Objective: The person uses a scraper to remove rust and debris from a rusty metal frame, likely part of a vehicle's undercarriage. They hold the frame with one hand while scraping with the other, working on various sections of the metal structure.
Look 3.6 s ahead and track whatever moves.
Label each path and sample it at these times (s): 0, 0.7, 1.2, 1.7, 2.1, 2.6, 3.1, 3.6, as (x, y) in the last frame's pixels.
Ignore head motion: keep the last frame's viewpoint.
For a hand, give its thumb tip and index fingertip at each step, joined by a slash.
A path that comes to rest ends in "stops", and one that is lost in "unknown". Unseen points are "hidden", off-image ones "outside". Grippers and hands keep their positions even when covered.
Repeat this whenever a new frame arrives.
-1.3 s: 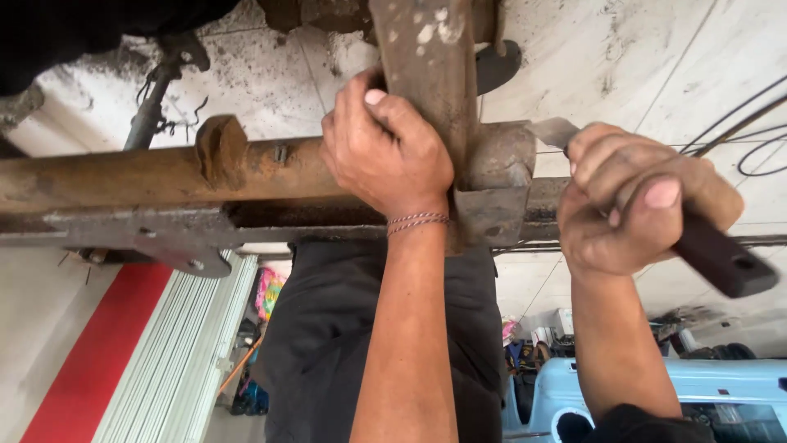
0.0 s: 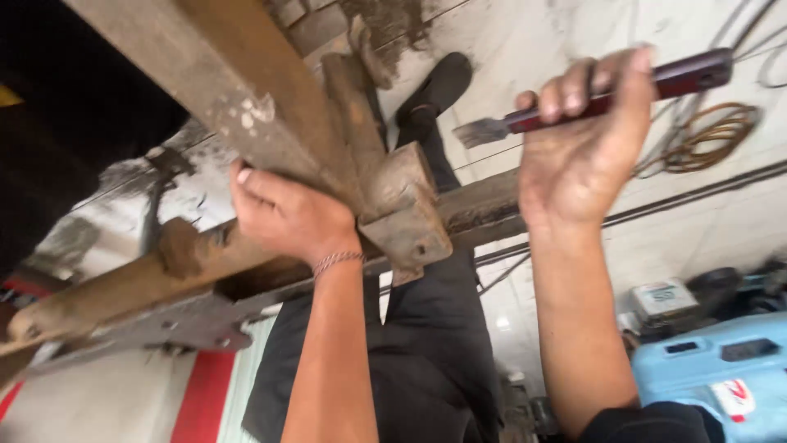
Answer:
scraper with dark red handle: (593, 102) (633, 258) (645, 282) (663, 295) (631, 284) (631, 240) (601, 235) (607, 239)
left hand: (250, 162)/(251, 141) (191, 149)/(215, 137) (191, 122)/(215, 106) (186, 126)/(212, 96) (216, 133)/(235, 89) (219, 112)/(236, 74) (99, 101)/(125, 71) (97, 85)/(118, 55)
right hand: (655, 67)/(600, 101) (663, 269)/(617, 247) (721, 340)/(609, 311) (739, 362)/(624, 338) (678, 317)/(603, 304) (666, 249)/(607, 249) (631, 220)/(592, 231) (629, 222)/(597, 234)

